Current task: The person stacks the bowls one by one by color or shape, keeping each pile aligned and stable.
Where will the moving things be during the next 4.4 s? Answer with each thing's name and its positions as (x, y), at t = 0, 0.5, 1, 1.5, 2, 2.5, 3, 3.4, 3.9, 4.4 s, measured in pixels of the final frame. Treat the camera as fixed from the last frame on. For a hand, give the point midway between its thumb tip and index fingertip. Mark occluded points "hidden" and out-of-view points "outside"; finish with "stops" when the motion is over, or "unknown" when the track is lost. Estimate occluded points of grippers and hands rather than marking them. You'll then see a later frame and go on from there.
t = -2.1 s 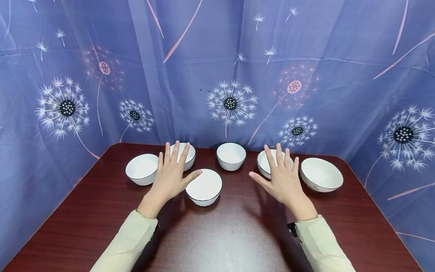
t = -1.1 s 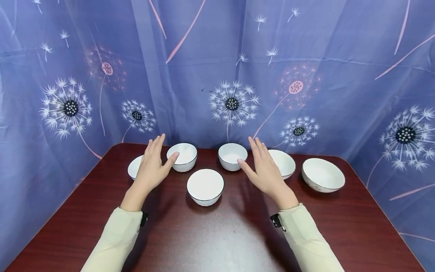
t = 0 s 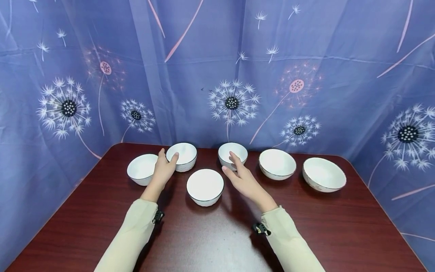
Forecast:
left hand: (171, 150) (171, 155) (172, 159) (172, 160) (172, 159) (172, 157) (172, 153) (173, 151) (173, 149) (173, 147)
right hand: (229, 159) (226, 166) (223, 171) (221, 176) (221, 178) stops

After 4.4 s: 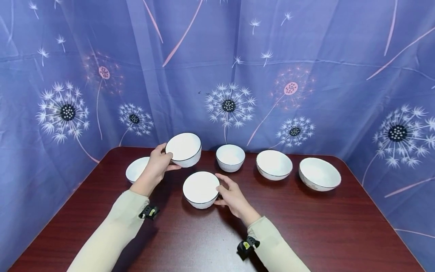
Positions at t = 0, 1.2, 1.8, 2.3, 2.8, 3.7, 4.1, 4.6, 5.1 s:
small white bowl with dark rim: (184, 150) (180, 156) (184, 161) (191, 167) (197, 172) (204, 183) (206, 188) stops
small white bowl with dark rim: (201, 190) (205, 194) (206, 196) (206, 196) (206, 197) (206, 199) stops
left hand: (172, 149) (167, 154) (170, 160) (177, 164) (185, 169) (191, 176) (193, 178) stops
right hand: (218, 182) (222, 186) (223, 187) (220, 188) (218, 193) stops

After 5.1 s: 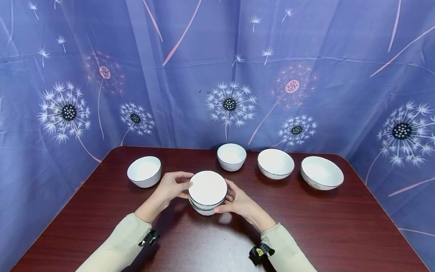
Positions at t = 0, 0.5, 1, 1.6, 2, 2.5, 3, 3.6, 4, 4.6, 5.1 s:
left hand: (195, 180) (193, 181) (187, 175) (163, 157) (140, 151) (127, 159) (130, 166) (132, 172) (132, 174) (132, 173) (136, 170)

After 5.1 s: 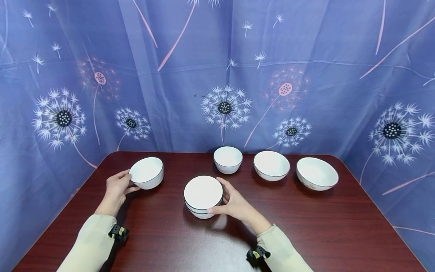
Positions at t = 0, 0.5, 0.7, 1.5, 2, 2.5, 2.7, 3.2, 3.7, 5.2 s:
small white bowl with dark rim: (147, 173) (155, 169) (160, 168) (172, 166) (185, 168) (196, 176) (198, 180) (203, 186) (204, 188) (203, 191)
left hand: (132, 174) (141, 168) (146, 166) (159, 161) (172, 163) (183, 167) (186, 170) (191, 174) (192, 175) (191, 178)

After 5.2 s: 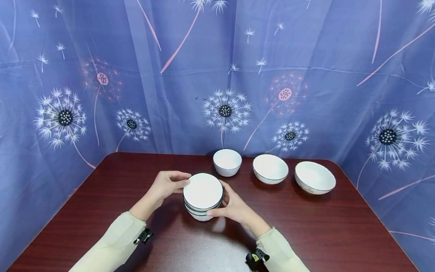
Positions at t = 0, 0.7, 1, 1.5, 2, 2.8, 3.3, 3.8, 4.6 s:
left hand: (192, 179) (190, 181) (190, 181) (194, 182) (195, 191) stops
right hand: (214, 194) (214, 195) (214, 195) (214, 194) (220, 189) (236, 164) (236, 157) (238, 157) (240, 162)

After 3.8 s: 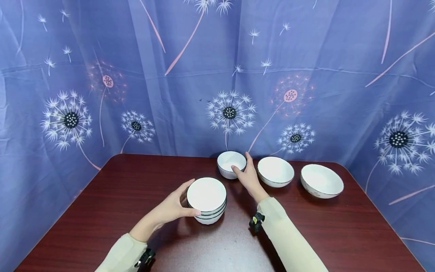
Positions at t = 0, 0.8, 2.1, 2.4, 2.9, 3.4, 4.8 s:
small white bowl with dark rim: (232, 165) (231, 165) (231, 165) (230, 165) (229, 164) (226, 162) (226, 157)

